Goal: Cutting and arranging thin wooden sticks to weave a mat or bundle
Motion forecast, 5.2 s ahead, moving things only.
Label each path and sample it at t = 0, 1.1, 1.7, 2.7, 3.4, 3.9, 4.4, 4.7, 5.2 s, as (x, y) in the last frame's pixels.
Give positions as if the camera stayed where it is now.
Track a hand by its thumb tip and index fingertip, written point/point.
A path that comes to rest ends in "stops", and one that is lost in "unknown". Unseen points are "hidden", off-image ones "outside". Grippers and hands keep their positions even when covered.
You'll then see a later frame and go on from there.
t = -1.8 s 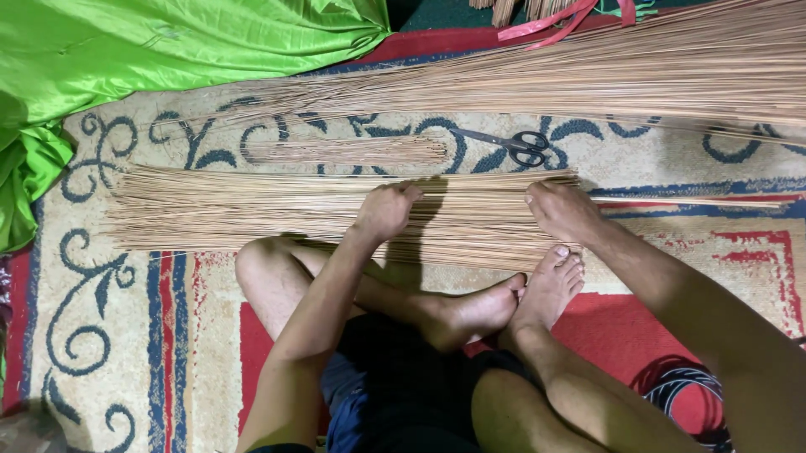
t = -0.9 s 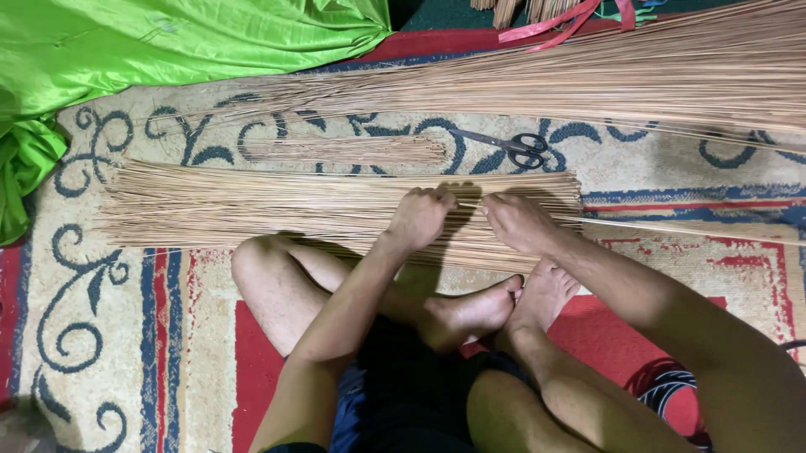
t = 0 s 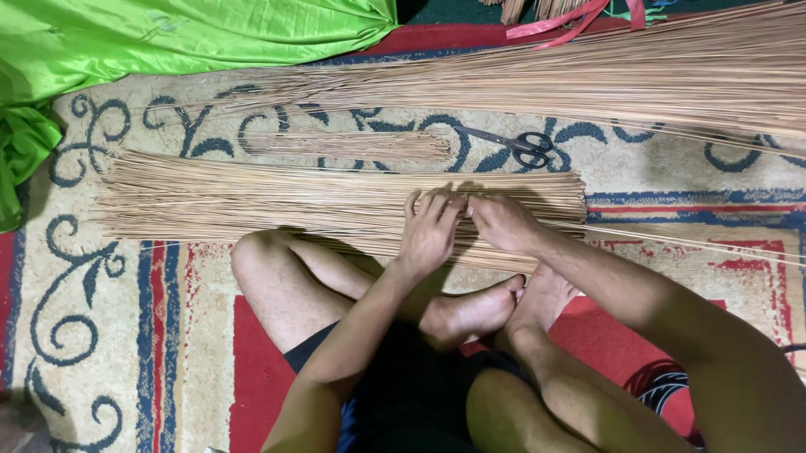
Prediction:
black-handled scissors: (511, 143) (511, 143) (467, 137) (435, 140) (465, 128) (499, 137) stops
thin wooden stick: (642, 237) (625, 219) (590, 208) (572, 215) (579, 215) (614, 215) (573, 202) (584, 211) (584, 213)
left hand: (458, 221)/(464, 204) (420, 177)/(423, 166) (419, 162)/(423, 152) (427, 165)/(433, 156) (420, 171)/(424, 161) (417, 172)/(419, 161) (359, 159)/(339, 160) (439, 198)/(451, 182) (394, 198)/(393, 196)
right hand: (477, 214)/(469, 216) (531, 162)/(538, 148) (487, 164)/(499, 142) (454, 160)/(471, 142) (491, 142)/(501, 134) (513, 146)/(512, 140) (480, 185)/(478, 190) (468, 195)/(460, 197) (516, 211)/(509, 207)

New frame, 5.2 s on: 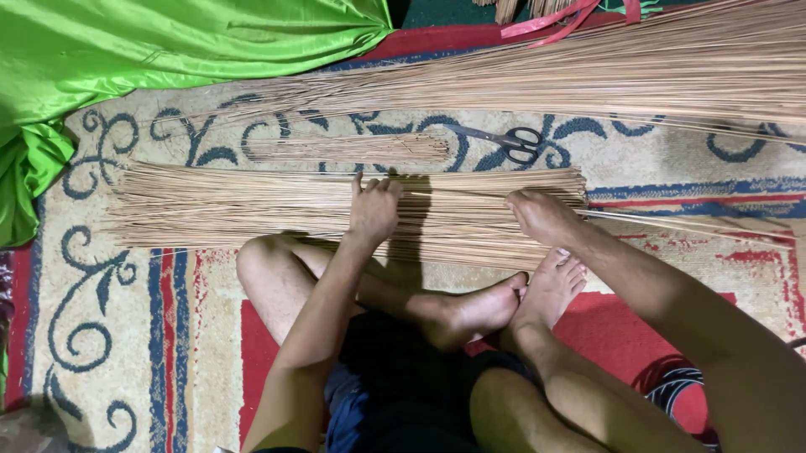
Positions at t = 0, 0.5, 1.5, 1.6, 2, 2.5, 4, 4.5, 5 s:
thin wooden stick: (586, 211) (505, 197) (367, 199) (368, 199) hidden hidden hidden hidden hidden
thin wooden stick: hidden hidden hidden hidden hidden hidden (514, 103) (527, 131) (508, 163)
left hand: (394, 202)/(394, 200) (418, 207)/(424, 206) (389, 211)/(395, 208) (391, 209)/(398, 208) (394, 208)/(398, 202) (405, 201)/(403, 192) (379, 104)/(379, 107) (421, 164)/(419, 155) (380, 179)/(378, 178)
right hand: (516, 211)/(510, 208) (501, 210)/(496, 207) (514, 212)/(509, 205) (516, 211)/(510, 204) (508, 210)/(507, 204) (506, 197)/(507, 189) (446, 122)/(449, 112) (436, 155)/(438, 153) (520, 167)/(518, 163)

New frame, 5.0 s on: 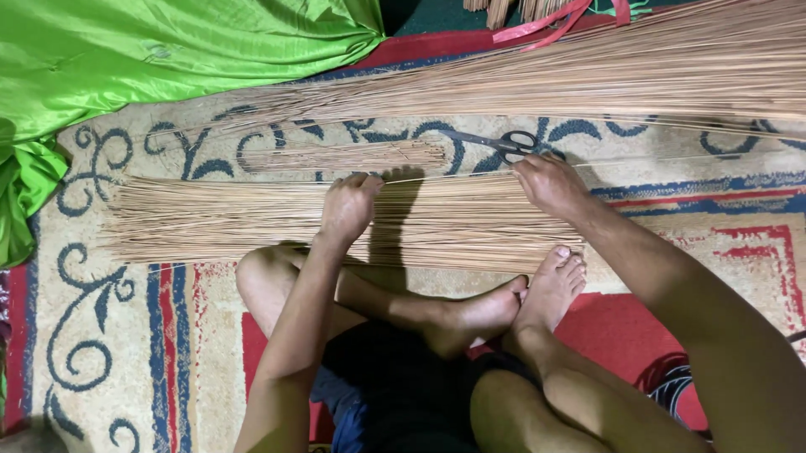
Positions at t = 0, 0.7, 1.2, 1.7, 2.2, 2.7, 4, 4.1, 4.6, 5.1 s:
thin wooden stick: (504, 171) (427, 181) (370, 187) (357, 183) (361, 190) (361, 191) (361, 201) stops
left hand: (377, 190)/(375, 190) (382, 196)/(385, 196) (457, 201)/(463, 203) (464, 183)/(471, 182) (460, 197)/(464, 197) (458, 202)/(465, 201) (453, 189)/(460, 190) stops
right hand: (516, 175)/(514, 171) (530, 192)/(529, 188) (484, 204)/(482, 201) (573, 187)/(569, 185) (583, 208)/(580, 205) (574, 212)/(575, 211) (578, 165)/(601, 146) (580, 164)/(601, 144) (585, 162)/(602, 147) (592, 154)/(617, 146)

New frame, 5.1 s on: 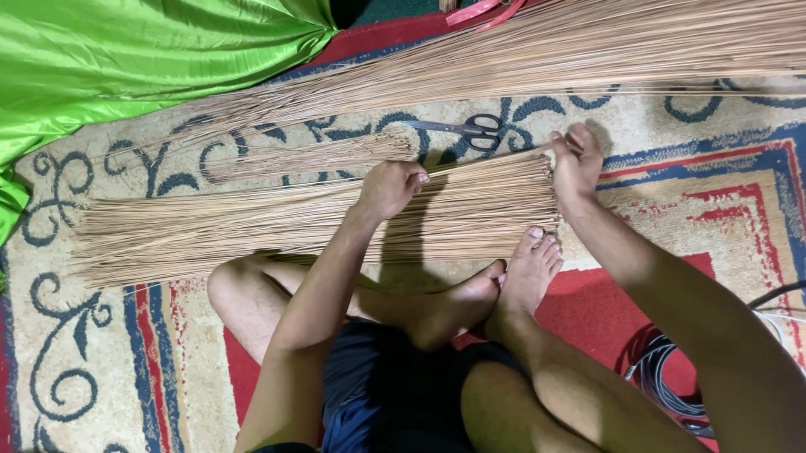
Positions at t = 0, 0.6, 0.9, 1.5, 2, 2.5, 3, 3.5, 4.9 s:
thin wooden stick: (327, 201) (364, 195) (410, 187) (502, 179) (564, 182) (595, 196) (612, 190) (620, 209) (568, 200)
left hand: (423, 180)/(426, 184) (428, 204)/(430, 202) (408, 203)/(408, 201) (397, 205)/(398, 199) (423, 207)/(422, 203) (434, 210)/(437, 204) (407, 213)/(410, 207) (409, 215)/(409, 215) (368, 172)/(372, 160)
right hand: (553, 133)/(578, 122) (482, 200)/(473, 198) (497, 195)/(487, 188) (513, 187)/(511, 184) (489, 200)/(483, 196) (471, 208)/(458, 201) (517, 204)/(513, 203) (450, 213)/(444, 211) (488, 141)/(492, 130)

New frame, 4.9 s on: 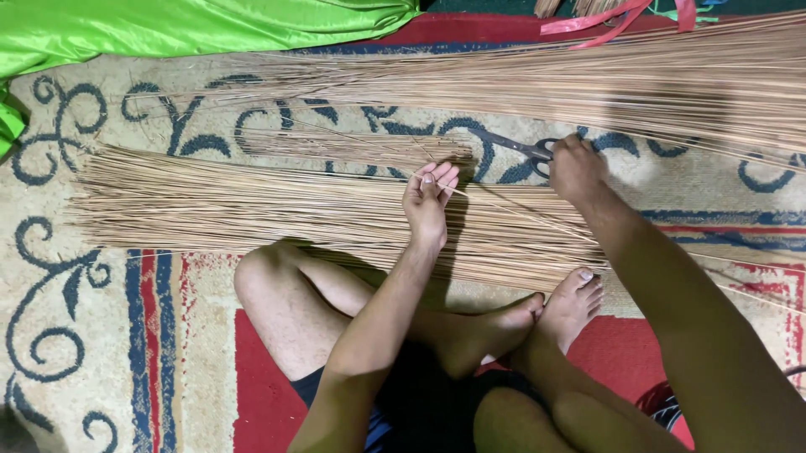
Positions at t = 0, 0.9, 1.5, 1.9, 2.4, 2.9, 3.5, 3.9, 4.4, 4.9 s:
black-handled scissors: (528, 150) (459, 155) (451, 155) (452, 158) (451, 161) (500, 130) (514, 136) stops
thin wooden stick: (642, 257) (590, 246) (588, 247) (590, 244) (576, 238) (600, 249) (610, 229) (615, 234) (612, 228) (575, 229)
left hand: (426, 177)/(433, 165) (438, 173)/(437, 159) (438, 175)/(440, 160) (441, 180)/(442, 166) (441, 182)/(442, 171) (436, 181)/(437, 168) (403, 163)/(403, 150) (423, 178)/(384, 152) (419, 200)/(427, 187) (470, 226)/(476, 221)
right hand: (552, 166)/(558, 156) (484, 173)/(501, 160) (471, 168)/(488, 151) (469, 173)/(485, 155) (460, 174)/(478, 153) (515, 149)/(521, 141) (499, 204)/(495, 207) (498, 206)/(494, 206) (534, 221)/(526, 219) (508, 229)/(496, 227)

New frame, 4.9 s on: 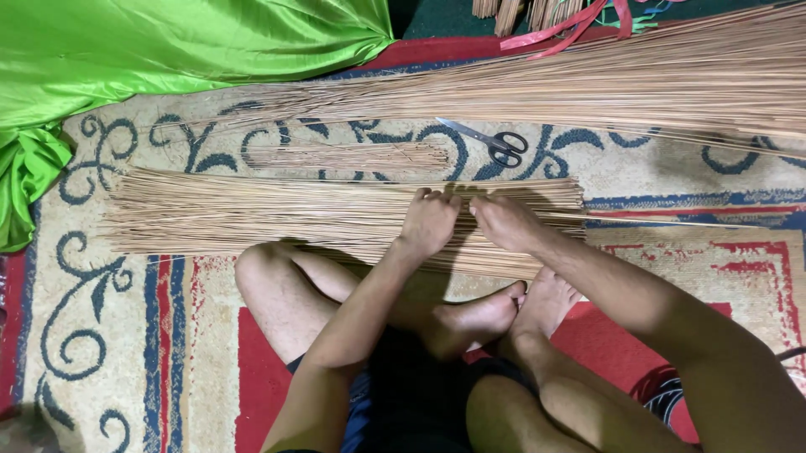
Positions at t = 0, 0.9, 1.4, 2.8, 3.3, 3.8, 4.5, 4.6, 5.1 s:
thin wooden stick: (542, 213) (383, 203) (367, 199) hidden hidden hidden hidden hidden hidden
thin wooden stick: hidden hidden hidden hidden hidden hidden (516, 112) (517, 125) (529, 156)
left hand: (446, 218)/(453, 213) (404, 215)/(409, 213) (400, 210)/(404, 209) (391, 200)/(394, 190) (389, 140)/(387, 132) (391, 124)/(388, 122) (395, 123)/(393, 121) (395, 131)/(399, 130) (410, 173)/(408, 173)
right hand: (480, 217)/(469, 216) (519, 218)/(510, 208) (514, 211)/(509, 206) (519, 200)/(516, 186) (490, 157)/(497, 132) (500, 157)/(506, 137) (452, 138)/(448, 114) (445, 143)/(442, 121) (495, 163)/(494, 158)

